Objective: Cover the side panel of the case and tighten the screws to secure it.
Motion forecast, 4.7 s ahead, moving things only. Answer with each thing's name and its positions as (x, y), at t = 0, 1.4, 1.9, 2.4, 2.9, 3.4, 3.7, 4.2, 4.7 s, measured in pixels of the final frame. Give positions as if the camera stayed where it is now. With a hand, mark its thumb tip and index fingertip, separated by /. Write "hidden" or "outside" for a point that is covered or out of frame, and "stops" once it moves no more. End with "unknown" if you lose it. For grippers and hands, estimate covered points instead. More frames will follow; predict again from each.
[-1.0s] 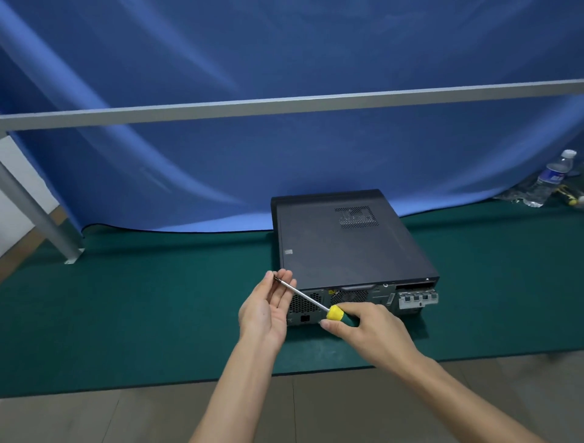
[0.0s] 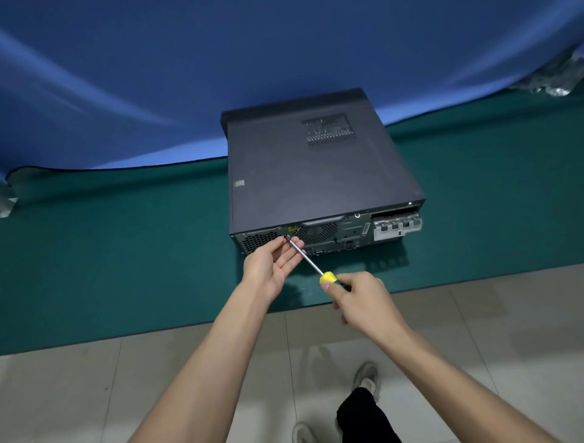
green and yellow screwdriver: (328, 279) (291, 287) (298, 289) (293, 292) (288, 288) (285, 290) (294, 291) (295, 290) (288, 289)
left hand: (286, 241)/(293, 241) (290, 237)/(302, 242) (296, 238)/(298, 246) (301, 246)/(296, 257) (301, 249)/(291, 256) (300, 246)/(290, 255) (294, 246)/(295, 254) (297, 244)/(297, 252) (294, 241)/(296, 249)
right hand: (321, 278)/(327, 297) (291, 271)/(264, 288) (294, 271)/(271, 295) (289, 270)/(272, 297) (272, 273)/(271, 293) (271, 276)/(273, 296) (294, 273)/(274, 293) (284, 280)/(278, 300) (283, 274)/(269, 298)

